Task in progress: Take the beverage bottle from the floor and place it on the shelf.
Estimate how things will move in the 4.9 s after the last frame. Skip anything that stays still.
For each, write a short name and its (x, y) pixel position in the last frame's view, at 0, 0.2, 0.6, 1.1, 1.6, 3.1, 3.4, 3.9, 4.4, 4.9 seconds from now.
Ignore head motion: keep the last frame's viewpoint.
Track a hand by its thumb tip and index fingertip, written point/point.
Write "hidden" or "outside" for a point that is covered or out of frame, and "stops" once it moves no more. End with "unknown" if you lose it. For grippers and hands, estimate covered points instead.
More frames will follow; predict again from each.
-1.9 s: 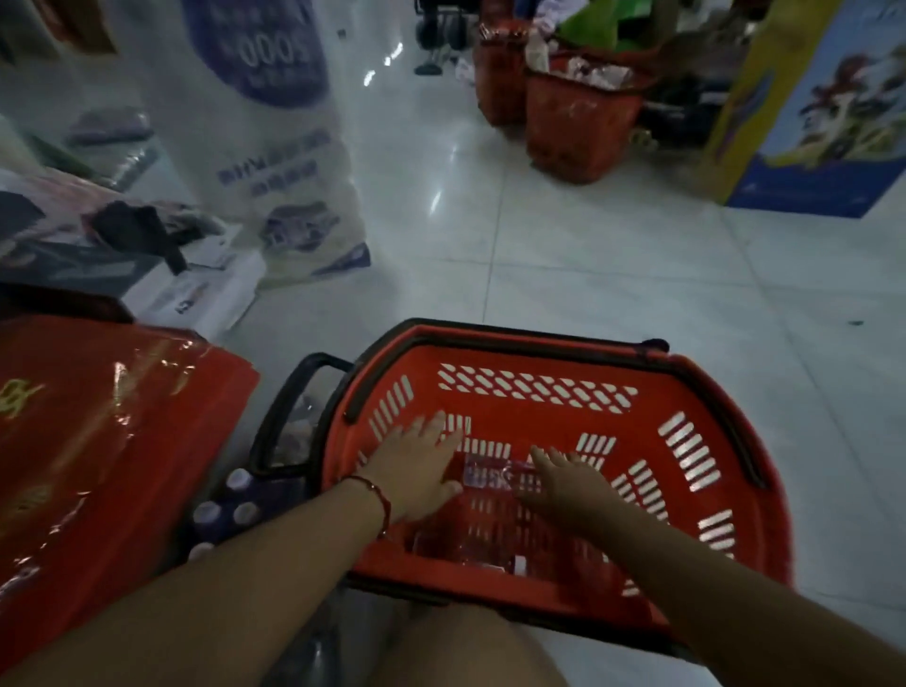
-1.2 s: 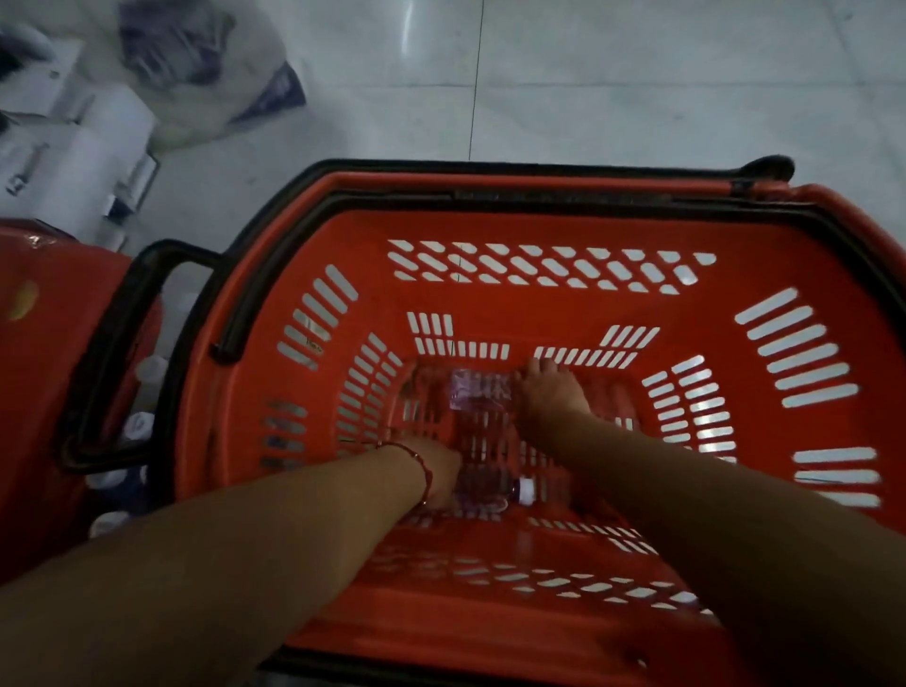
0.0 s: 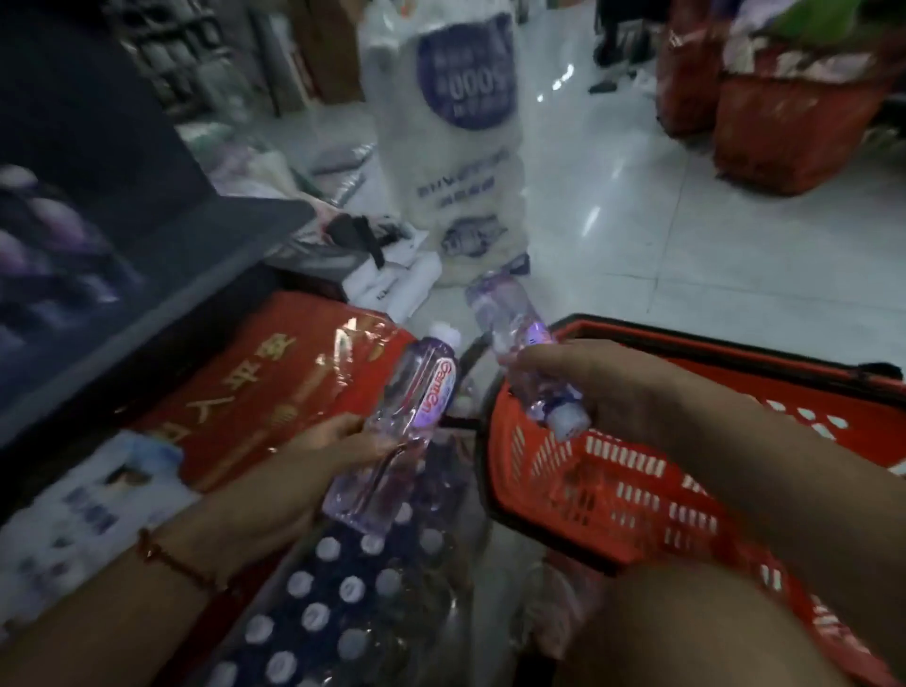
purple Ganten water bottle: (527, 354) (278, 367) outside outside outside outside outside outside stops
purple Ganten water bottle: (395, 429) (148, 460) outside outside outside outside outside outside outside outside
left hand: (399, 442)/(392, 443) (193, 484)/(223, 472) outside outside outside outside outside outside outside outside
right hand: (506, 365)/(508, 383) (255, 411)/(282, 397) outside outside outside outside outside outside outside outside

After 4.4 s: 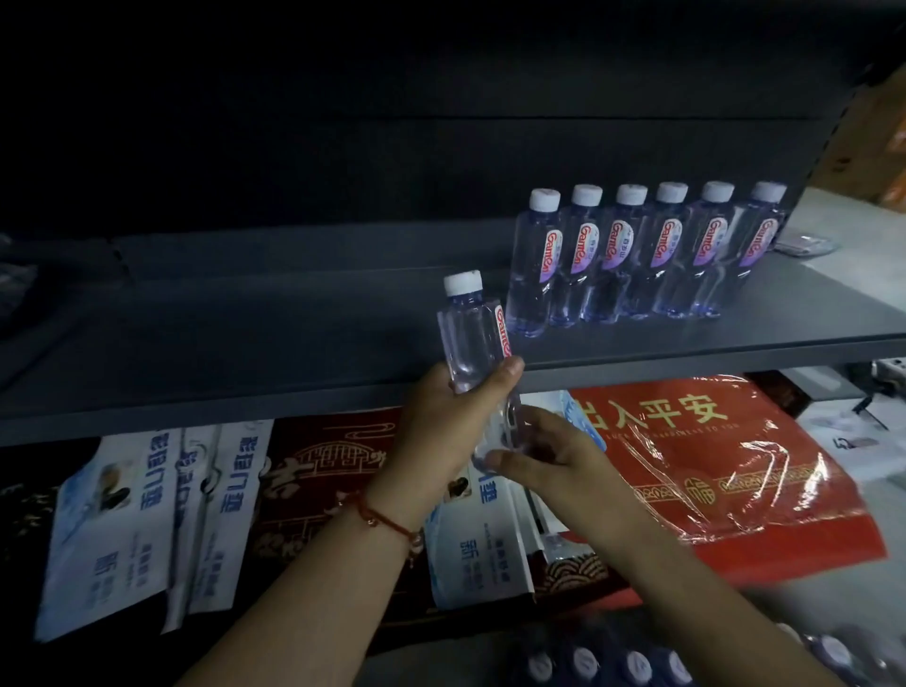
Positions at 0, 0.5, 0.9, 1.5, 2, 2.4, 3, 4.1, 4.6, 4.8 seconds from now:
purple Ganten water bottle: (481, 371) (483, 296) (491, 270) stops
left hand: (518, 363)/(514, 374) (521, 330)/(496, 310) (503, 316)/(490, 286) (503, 366)/(493, 321) outside/(606, 623) outside outside outside (706, 677)/(658, 603) (693, 685)/(689, 614)
right hand: (485, 457)/(489, 430) (498, 355)/(506, 326) (496, 351)/(500, 320) (505, 412)/(511, 356) outside/(701, 650) outside outside outside (726, 622)/(705, 604) (700, 590)/(688, 559)

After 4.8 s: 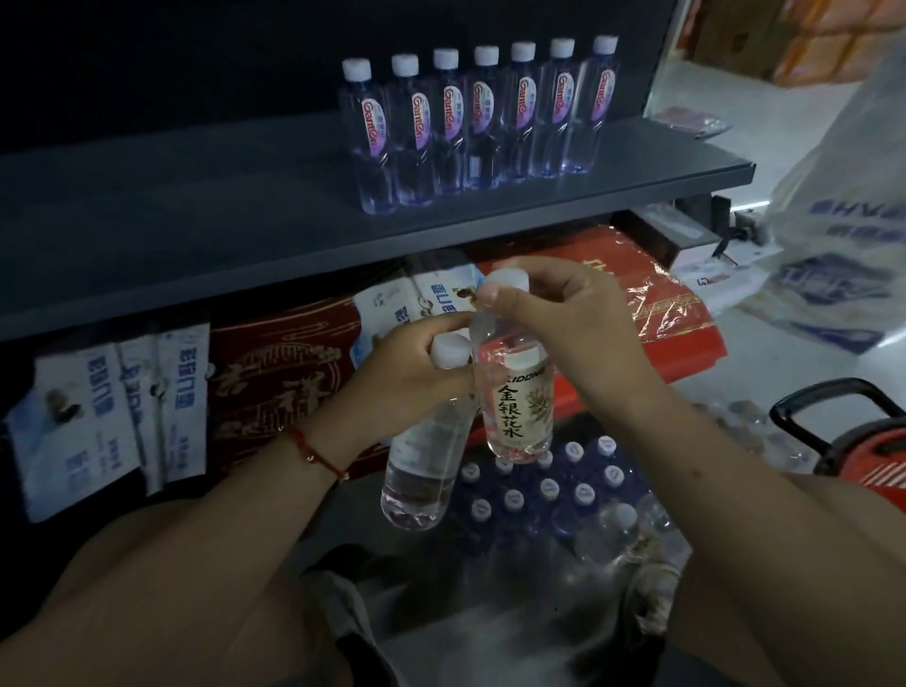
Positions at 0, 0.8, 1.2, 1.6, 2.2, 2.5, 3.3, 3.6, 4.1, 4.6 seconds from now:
clear honeysuckle water bottle with cream label: (514, 368) (506, 337) (519, 363) (542, 321) outside outside outside outside outside outside
clear honeysuckle water bottle with cream label: (430, 433) (458, 417) (413, 372) (426, 325) outside outside outside outside outside outside
left hand: (502, 365)/(506, 333) (435, 269)/(457, 305) (359, 260)/(376, 296) (429, 269)/(436, 275) outside outside outside outside unknown
right hand: (486, 289)/(488, 283) (508, 301)/(489, 355) (532, 299)/(462, 367) (560, 242)/(489, 323) outside outside outside outside outside outside

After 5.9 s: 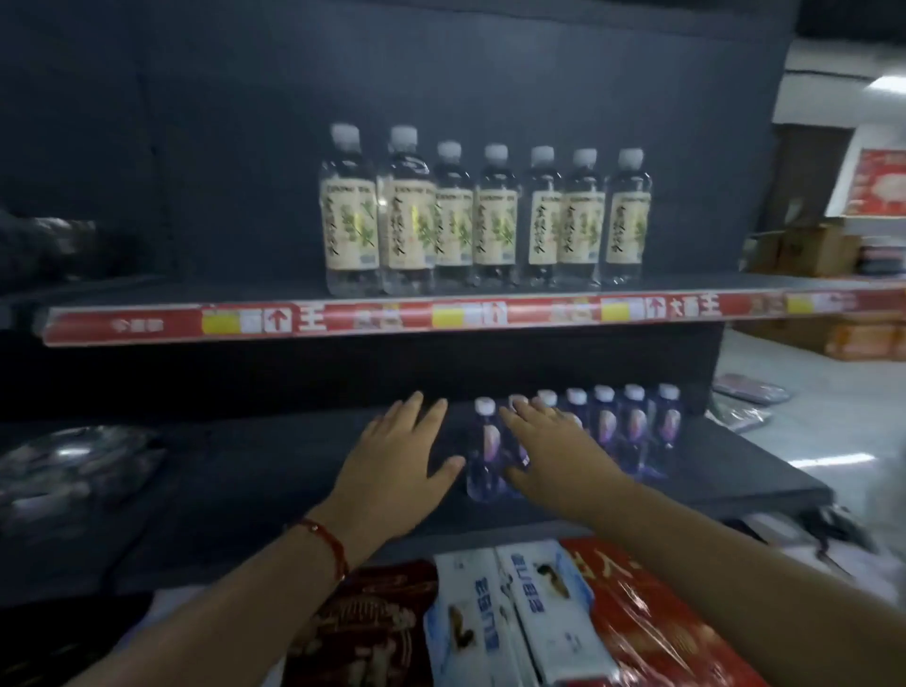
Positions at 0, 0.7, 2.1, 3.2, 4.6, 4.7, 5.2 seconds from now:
purple Ganten water bottle: hidden hidden outside (584, 651) (443, 506) (449, 483) (458, 463)
purple Ganten water bottle: hidden hidden outside outside (393, 550) (390, 544) (380, 535)
left hand: (462, 449)/(443, 387) outside outside (568, 601)/(574, 617) (423, 544)/(397, 519) (422, 538)/(395, 515) (411, 528)/(384, 506)
right hand: (500, 459)/(499, 398) outside outside (583, 654)/(566, 603) (439, 549)/(440, 508) (437, 523)/(444, 492) (443, 509)/(456, 476)

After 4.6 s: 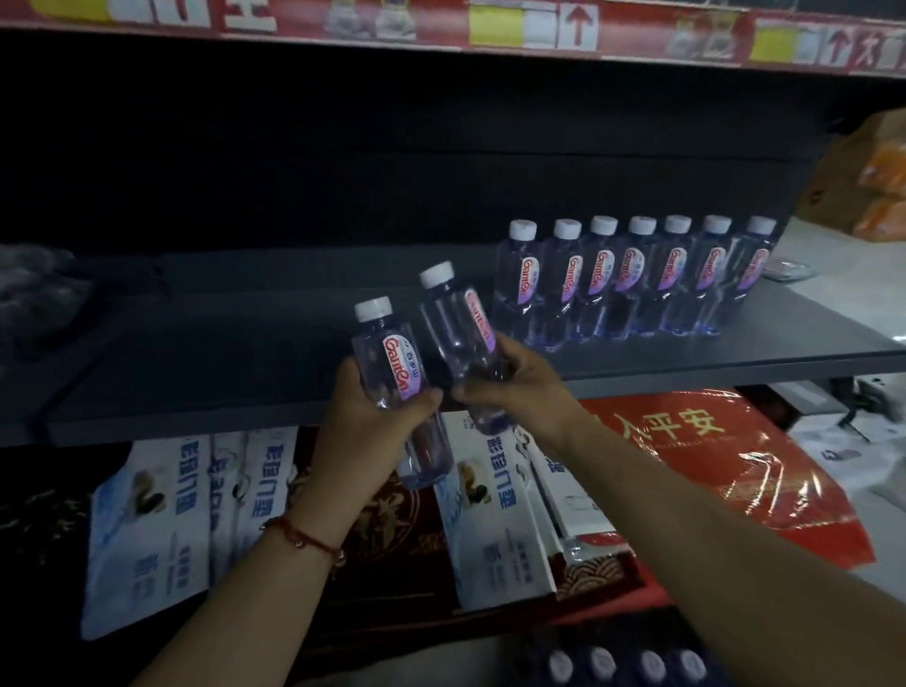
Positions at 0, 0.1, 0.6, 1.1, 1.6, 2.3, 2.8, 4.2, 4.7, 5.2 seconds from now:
purple Ganten water bottle: (466, 347) (472, 320) (480, 300) (478, 293) stops
purple Ganten water bottle: (402, 394) (399, 388) (387, 380) (391, 377) (392, 369) (412, 320) (434, 299) stops
left hand: (440, 390)/(404, 358) (438, 384)/(401, 354) (423, 372)/(385, 346) (426, 372)/(388, 347) (429, 367)/(387, 343) (435, 333)/(385, 278) (433, 335)/(412, 292) (534, 498)/(521, 435) outside/(631, 666) outside
right hand: (460, 399)/(459, 351) (455, 369)/(462, 334) (460, 355)/(476, 317) (459, 345)/(488, 328) (437, 395)/(437, 372) (420, 375)/(422, 338) (425, 350)/(439, 326) (588, 528)/(593, 449) outside outside

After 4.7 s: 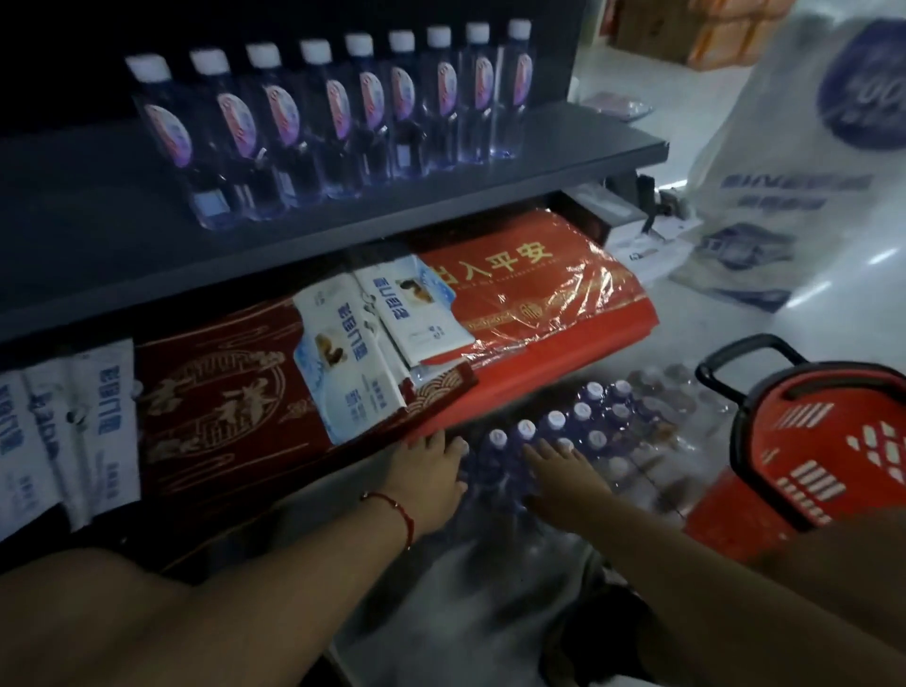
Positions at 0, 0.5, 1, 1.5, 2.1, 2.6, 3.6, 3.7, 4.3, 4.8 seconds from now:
purple Ganten water bottle: hidden hidden hidden (518, 419) (454, 352) (418, 289) (389, 269) (375, 262) (197, 173) (161, 157)
purple Ganten water bottle: hidden hidden hidden (464, 434) (391, 419) (385, 365) (330, 317) (328, 328) (99, 275) (79, 247)
left hand: (464, 478)/(460, 434) (449, 506)/(443, 492) (460, 496)/(447, 485) (456, 395)/(453, 389) (461, 349)/(455, 329) (421, 271)/(421, 287) (343, 299)/(349, 296) (347, 314)/(357, 310) (153, 251)/(135, 247) (144, 227)/(118, 221)
right hand: (525, 492)/(525, 437) (531, 493)/(539, 463) (532, 470)/(537, 461) (530, 401)/(533, 400) (470, 284)/(449, 255) (414, 242)/(413, 246) (406, 262)/(359, 306) (390, 270)/(355, 302) (225, 240)/(237, 215) (189, 221)/(201, 194)

